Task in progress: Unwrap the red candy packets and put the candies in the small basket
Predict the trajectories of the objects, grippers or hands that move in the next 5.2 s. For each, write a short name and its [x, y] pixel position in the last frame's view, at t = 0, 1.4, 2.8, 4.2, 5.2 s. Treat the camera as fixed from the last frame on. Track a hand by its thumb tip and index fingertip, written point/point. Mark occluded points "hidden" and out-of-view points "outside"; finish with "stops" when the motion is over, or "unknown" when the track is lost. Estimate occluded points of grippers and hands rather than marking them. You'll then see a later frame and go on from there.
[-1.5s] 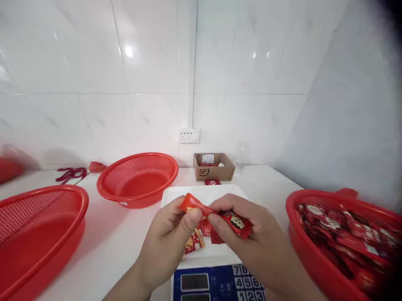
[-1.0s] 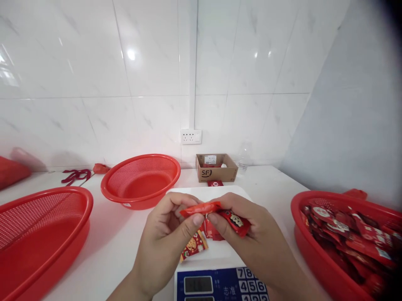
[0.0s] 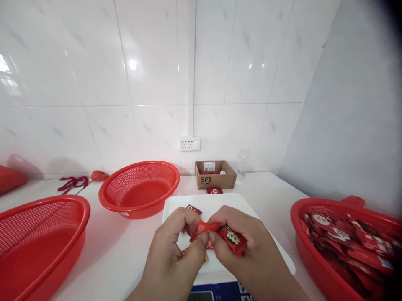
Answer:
orange-red candy packet: [207, 229] [197, 225] hidden [183, 240] hidden
red candy packet with cartoon face: [233, 239] [240, 219] [251, 221] [210, 226] [209, 215]
red candy packet with small round logo: [209, 242] [209, 242] [199, 241] [208, 252] [208, 252]
left hand: [205, 232]/[205, 238] [206, 229]/[210, 212] [205, 244]/[212, 245] [208, 225]/[209, 240] [196, 213]/[195, 206]
right hand: [217, 232]/[209, 241] [217, 207]/[214, 204] [223, 207]/[228, 197] [211, 219]/[236, 249] [209, 212]/[210, 220]

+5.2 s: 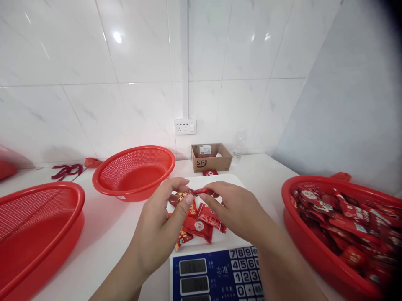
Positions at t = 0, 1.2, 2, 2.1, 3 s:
red candy packet with cartoon face: [200, 192] [239, 200] stops
red and yellow candy packet: [183, 237] hidden [180, 226] [183, 224] hidden
red candy packet with small round logo: [199, 226] [200, 216] [195, 214] stops
left hand: [188, 192]/[188, 186] [207, 210]/[200, 187] [195, 241]/[189, 200] [201, 236]/[194, 199] [193, 209]/[193, 200]
right hand: [202, 191]/[203, 198] [289, 175]/[281, 166] [280, 184]/[271, 181] [280, 185]/[268, 182] [274, 186]/[262, 189]

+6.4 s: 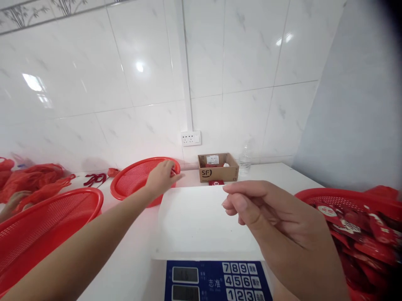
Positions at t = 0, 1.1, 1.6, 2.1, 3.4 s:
shiny red candy packet with round white label: hidden hidden hidden [317, 189] [194, 202]
right hand: [232, 194]/[221, 192] [319, 226]/[314, 211] [317, 218]/[314, 208] [302, 189]/[303, 186] [185, 189]/[186, 192]

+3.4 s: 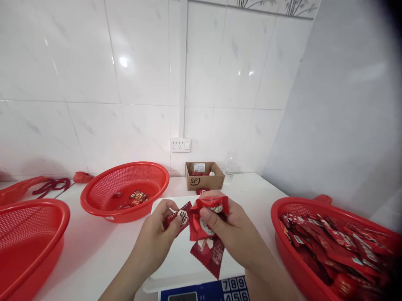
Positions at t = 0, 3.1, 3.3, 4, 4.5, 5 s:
shiny red candy packet with round white label: [208, 219] [205, 225] [200, 230] [182, 219] [185, 236] [183, 236]
large maroon candy packet with gold characters: [210, 253] [207, 249] [203, 256] [204, 246] [212, 267] [213, 271]
right hand: [198, 205]/[196, 207] [203, 210]/[202, 204] [197, 215]/[194, 209] [191, 230]/[193, 213] [194, 235]/[196, 248] [195, 237]/[194, 245]

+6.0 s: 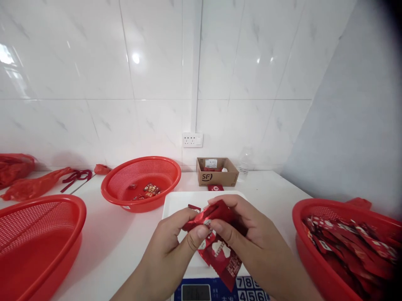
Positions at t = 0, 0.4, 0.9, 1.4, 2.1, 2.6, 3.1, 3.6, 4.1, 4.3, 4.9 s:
shiny red candy packet with round white label: [206, 221] [207, 223] [208, 225] [204, 241] hidden hidden [203, 244] stops
large maroon candy packet with gold characters: [223, 259] [226, 261] [229, 256] [234, 231] [222, 228] [218, 234] [211, 229] [208, 219] [208, 220] [206, 220] [202, 228]
left hand: [208, 222]/[208, 239] [207, 223]/[203, 242] [206, 222]/[193, 245] [210, 226]/[206, 236] [212, 238]/[213, 254] [211, 235]/[209, 263] [210, 225]/[204, 254] [203, 214]/[201, 232] [196, 219]/[205, 221] [196, 222]/[202, 219] [203, 227]/[207, 223]
right hand: [210, 216]/[207, 217] [207, 216]/[213, 233] [214, 211]/[221, 227] [231, 198]/[228, 198] [218, 245]/[221, 263] [220, 243]/[225, 259] [212, 212]/[226, 242] [209, 208]/[223, 235] [205, 220]/[201, 221] [207, 221]/[203, 223] [209, 227]/[205, 228]

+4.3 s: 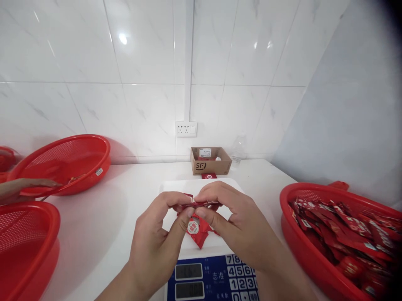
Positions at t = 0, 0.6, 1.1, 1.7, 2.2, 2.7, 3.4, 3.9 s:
large maroon candy packet with gold characters: [197, 205] [193, 213] [194, 214] [201, 218] [197, 225] [199, 233] [187, 221] [197, 220]
left hand: [187, 208]/[193, 204] [194, 211]/[198, 207] [194, 218]/[199, 205] [199, 221]/[204, 219] [206, 225]/[202, 228] [191, 216]/[189, 243] [180, 202]/[188, 217] [191, 205]/[196, 224]
right hand: [198, 206]/[194, 208] [200, 211]/[195, 212] [207, 214]/[198, 214] [210, 215]/[212, 221] [204, 215]/[224, 237] [199, 226]/[217, 237] [181, 232]/[199, 245] [205, 203]/[207, 226]

